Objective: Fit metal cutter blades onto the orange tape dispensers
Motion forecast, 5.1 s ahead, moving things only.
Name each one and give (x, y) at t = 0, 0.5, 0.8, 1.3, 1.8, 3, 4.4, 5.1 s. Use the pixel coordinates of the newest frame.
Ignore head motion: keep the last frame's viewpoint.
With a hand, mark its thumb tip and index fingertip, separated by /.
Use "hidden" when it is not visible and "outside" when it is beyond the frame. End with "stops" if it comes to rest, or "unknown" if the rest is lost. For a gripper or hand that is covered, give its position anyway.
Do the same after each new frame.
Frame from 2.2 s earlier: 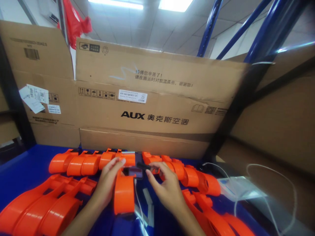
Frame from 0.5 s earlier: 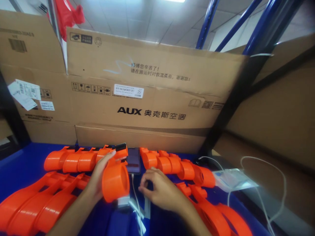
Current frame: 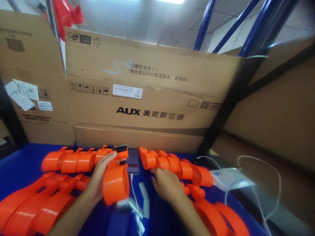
orange tape dispenser: (116, 180) (118, 181) (120, 185) (121, 186) (121, 186) (126, 199) (129, 203) (124, 204)
black plastic roller piece: (121, 149) (122, 150) (124, 152) (126, 153) (126, 152) (130, 162) (133, 168) hidden
blue plastic clip: hidden (138, 178) hidden hidden hidden (141, 175) (140, 172) (132, 167)
left hand: (119, 153)/(123, 153) (120, 154)/(122, 154) (122, 156)/(121, 154) (123, 157)/(121, 157) (123, 157)/(121, 158) (132, 167)/(129, 159) (139, 178)/(137, 160) (134, 170)/(135, 162)
right hand: (154, 178)/(152, 175) (146, 177)/(149, 175) (142, 180)/(148, 179) (142, 181)/(147, 175) (139, 181)/(143, 173) (140, 171)/(141, 173) (144, 166)/(141, 157) (143, 163)/(140, 163)

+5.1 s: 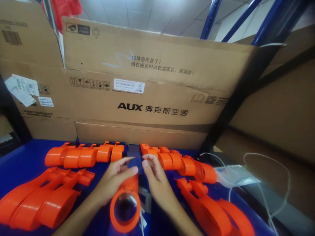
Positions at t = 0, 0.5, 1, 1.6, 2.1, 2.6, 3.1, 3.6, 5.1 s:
orange tape dispenser: (126, 200) (121, 185) (120, 185) (121, 187) (131, 198) (133, 193) (139, 182) (145, 179) (135, 169)
blue plastic clip: (134, 164) (119, 149) (120, 149) (122, 151) (128, 161) (128, 162) (125, 162) (128, 164) hidden
blue plastic plate: hidden hidden hidden (146, 171) (144, 160) (141, 158) (148, 159) (144, 162) (143, 169)
left hand: (137, 166)/(138, 158) (122, 150)/(128, 153) (122, 151)/(126, 155) (125, 154)/(127, 154) (131, 164)/(132, 155) (131, 163)/(132, 154) (129, 163)/(125, 152) (133, 164)/(128, 151) (132, 169)/(126, 148)
right hand: (146, 160)/(143, 160) (126, 217)/(123, 202) (135, 199)/(133, 193) (141, 172)/(143, 170) (146, 160)/(144, 158) (145, 161)/(142, 158) (152, 161)/(150, 153) (148, 168)/(146, 157) (143, 176)/(147, 153)

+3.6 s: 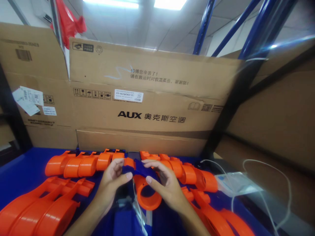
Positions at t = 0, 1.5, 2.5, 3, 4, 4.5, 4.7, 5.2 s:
orange tape dispenser: (144, 186) (134, 176) hidden (79, 196) (81, 204) stops
orange tape dispenser: (62, 210) (62, 210) (62, 210) (62, 210) hidden hidden hidden (124, 188)
blue plastic plate: (144, 170) (142, 177) hidden hidden hidden hidden hidden hidden
right hand: (147, 175)/(146, 165) (143, 184)/(146, 160) (160, 165)/(146, 160) (160, 163)/(144, 163) (159, 164)/(143, 168) (161, 164)/(143, 169) (161, 165)/(144, 169) (148, 166)/(143, 160)

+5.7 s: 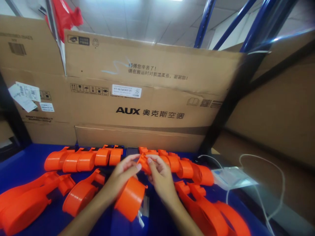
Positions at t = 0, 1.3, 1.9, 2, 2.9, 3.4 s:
orange tape dispenser: (132, 191) (127, 194) (124, 196) (123, 196) (119, 195) (120, 195)
metal cutter blade: hidden (145, 164) (142, 165) (142, 165) (147, 157) (145, 159)
left hand: (139, 162)/(140, 155) (131, 161)/(127, 157) (130, 162)/(130, 156) unknown
right hand: (148, 156)/(144, 156) (145, 162)/(146, 159) (141, 163)/(140, 161) (142, 162)/(141, 165) (149, 157)/(147, 162) (148, 158)/(146, 163)

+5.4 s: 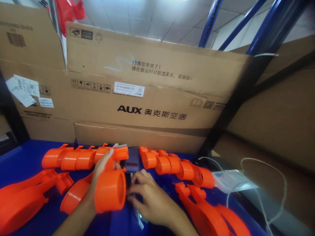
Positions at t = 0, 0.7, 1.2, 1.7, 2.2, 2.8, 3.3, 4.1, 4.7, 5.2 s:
orange tape dispenser: (111, 184) (113, 186) (111, 182) (112, 184) (123, 191) (133, 200) (133, 200) (122, 190) (126, 199) (126, 198)
metal cutter blade: (121, 146) (122, 147) (118, 144) (119, 145) (128, 150) hidden hidden hidden hidden hidden
black plastic roller piece: hidden hidden hidden hidden (147, 157) (138, 162) (134, 161) (123, 154) (131, 160) (130, 160)
left hand: (114, 149)/(119, 152) (116, 150)/(121, 152) (111, 147)/(116, 144) (113, 148)/(117, 146) (124, 154)/(122, 147) (137, 167)/(135, 154) (137, 170)/(135, 156) (128, 157)/(125, 155) (134, 165)/(132, 158) (134, 164)/(132, 157)
right hand: (133, 196)/(128, 195) (131, 196)/(129, 190) (122, 209)/(115, 192) (122, 200)/(119, 190) (149, 162)/(151, 156) (145, 168)/(142, 160) (144, 168)/(141, 154) (147, 185)/(145, 183) (154, 186)/(154, 182) (146, 181)/(142, 178)

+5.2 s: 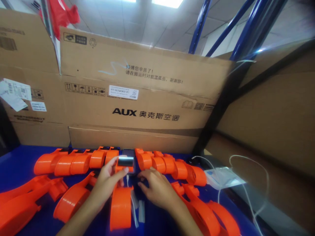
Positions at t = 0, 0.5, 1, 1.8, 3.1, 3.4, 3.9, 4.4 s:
orange tape dispenser: (121, 200) (121, 200) (123, 199) (125, 201) (130, 207) (134, 205) (119, 203) (114, 193)
black plastic roller piece: (125, 161) (126, 161) (126, 161) (127, 163) (131, 171) hidden hidden hidden
blue plastic clip: hidden hidden (138, 169) (143, 178) (140, 173) (136, 174) (126, 163) (114, 154)
left hand: (129, 166)/(127, 159) (129, 166)/(127, 160) (129, 165)/(128, 158) (131, 169)/(130, 162) (137, 176)/(138, 163) (137, 179)/(137, 163) (125, 161)/(128, 159) (113, 152)/(122, 154)
right hand: (141, 182)/(138, 179) (140, 192)/(138, 185) (139, 171)/(136, 160) (138, 173)/(139, 177) (143, 167)/(138, 159) (140, 169)/(139, 161) (140, 166)/(137, 172) (126, 200)/(129, 206)

